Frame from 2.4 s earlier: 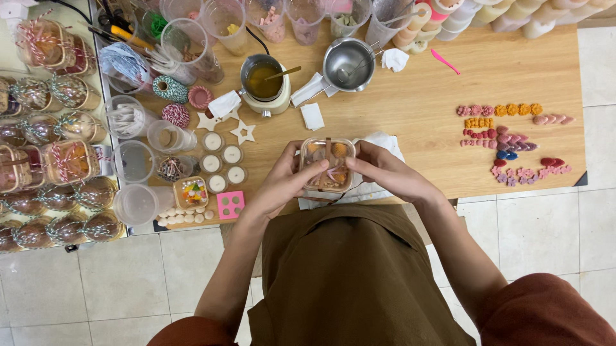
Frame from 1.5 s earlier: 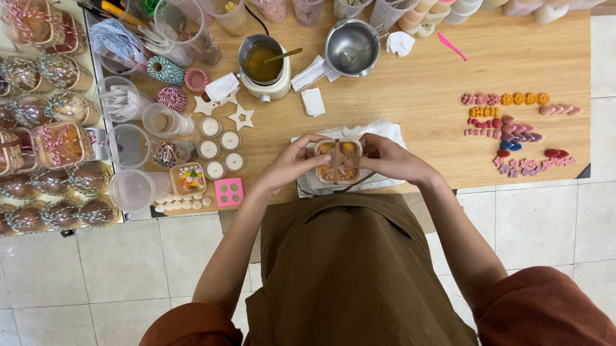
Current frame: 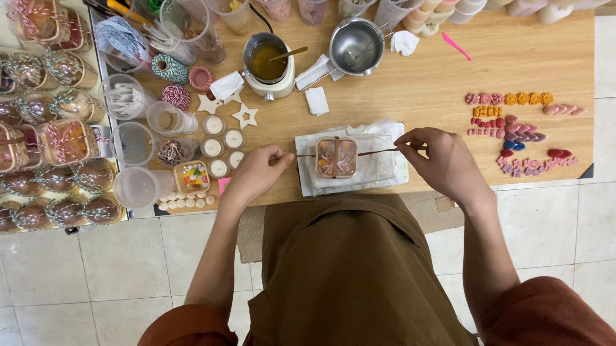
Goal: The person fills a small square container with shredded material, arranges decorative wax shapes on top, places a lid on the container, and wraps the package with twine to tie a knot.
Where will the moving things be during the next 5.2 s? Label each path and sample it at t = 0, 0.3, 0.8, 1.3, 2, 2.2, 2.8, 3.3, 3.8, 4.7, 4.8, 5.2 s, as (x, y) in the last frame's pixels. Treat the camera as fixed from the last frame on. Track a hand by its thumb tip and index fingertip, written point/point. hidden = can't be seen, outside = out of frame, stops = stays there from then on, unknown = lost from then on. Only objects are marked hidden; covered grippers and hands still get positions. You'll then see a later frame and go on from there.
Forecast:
small square lidded container of wax shapes: (336, 159) (336, 159) (336, 159) (336, 159) (336, 159) (336, 159) (336, 159) (323, 187) (341, 177) (342, 171) stops
brown ribbon twine: (337, 157) (330, 156) (319, 161) (324, 151) (338, 165) (339, 168) (330, 173) (332, 170) (342, 166) stops
left hand: (292, 156)/(279, 165) (306, 152)/(300, 161) (329, 165)/(334, 155) (318, 155)/(320, 150) (335, 172)/(333, 171) (331, 179)/(329, 179) (317, 199)/(311, 194) (324, 195)/(322, 192) (325, 181)/(325, 185) (325, 170)/(319, 176) (325, 173)/(320, 178) (332, 182)/(323, 170)
right hand: (402, 146)/(400, 142) (392, 149)/(386, 140) (328, 164)/(320, 146) (336, 153)/(333, 149) (341, 162)/(331, 156) (352, 152)/(347, 154) (339, 138)/(341, 145) (342, 162)/(336, 149) (357, 170)/(360, 163) (358, 154)/(362, 153) stops

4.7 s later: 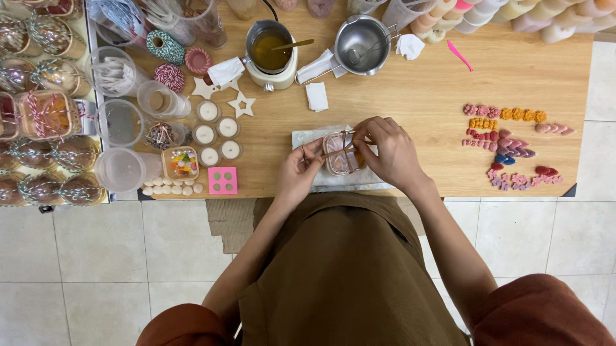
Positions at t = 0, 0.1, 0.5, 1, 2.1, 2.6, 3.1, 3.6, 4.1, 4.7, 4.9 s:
left hand: (321, 156)/(315, 161) (322, 160)/(316, 164) (328, 168)/(320, 155) (342, 173)/(340, 172) (350, 153)/(355, 148) (349, 149)/(343, 141) (349, 151)/(352, 142) (352, 153)/(353, 150) (351, 158)/(354, 156) (352, 153)/(349, 152) (353, 153)/(352, 153)
right hand: (359, 141)/(363, 140) (359, 141)/(362, 140) (360, 141)/(363, 137) (362, 147)/(365, 143) (366, 146)/(366, 145) (366, 148)/(359, 140) (366, 144)/(361, 139) (360, 150)/(355, 142) (359, 155)/(349, 143) (364, 149)/(365, 148) (364, 148)/(365, 152)

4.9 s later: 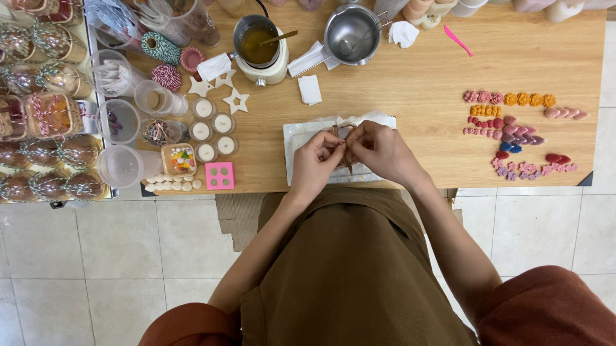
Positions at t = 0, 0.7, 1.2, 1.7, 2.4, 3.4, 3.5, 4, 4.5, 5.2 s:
small square lidded container of wax shapes: (341, 148) (341, 148) (341, 148) (341, 148) (341, 148) (341, 148) (341, 148) (341, 148) (341, 148) (217, 160)
brown ribbon twine: (344, 143) (346, 147) (344, 141) (344, 144) (343, 143) (344, 145) (345, 145) (342, 148) (327, 154) (245, 146)
left hand: (342, 148)/(341, 148) (344, 150)/(341, 147) (344, 153)/(338, 148) (337, 151)/(334, 150) (338, 150)/(336, 150) (329, 162)/(310, 133) (325, 162)/(313, 140) (334, 176)/(330, 172) (327, 187)/(296, 135) (261, 175)/(217, 139)
right hand: (351, 142)/(353, 146) (355, 151)/(351, 134) (349, 150)/(348, 142) (350, 148)/(344, 138) (349, 147)/(347, 137) (365, 138)/(370, 123) (369, 140)/(372, 125) (370, 146)/(371, 134) (364, 152)/(361, 140) (302, 145)/(297, 124)

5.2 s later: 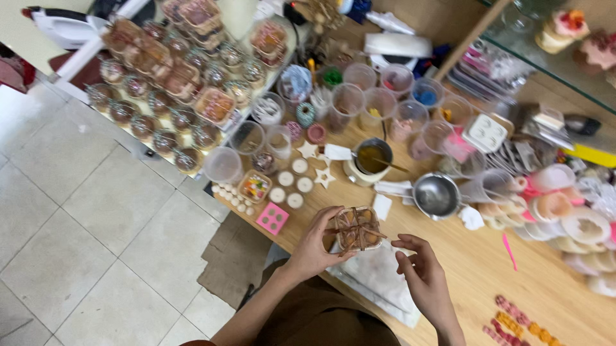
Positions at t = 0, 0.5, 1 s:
small square lidded container of wax shapes: (357, 230) (177, 70) (181, 40)
brown ribbon twine: (358, 228) (228, 104) (223, 81)
left hand: (354, 256)/(341, 209) (242, 126)/(208, 98) (238, 99)/(201, 83)
right hand: (397, 258)/(400, 239) (310, 178)/(313, 163) (296, 159)/(302, 150)

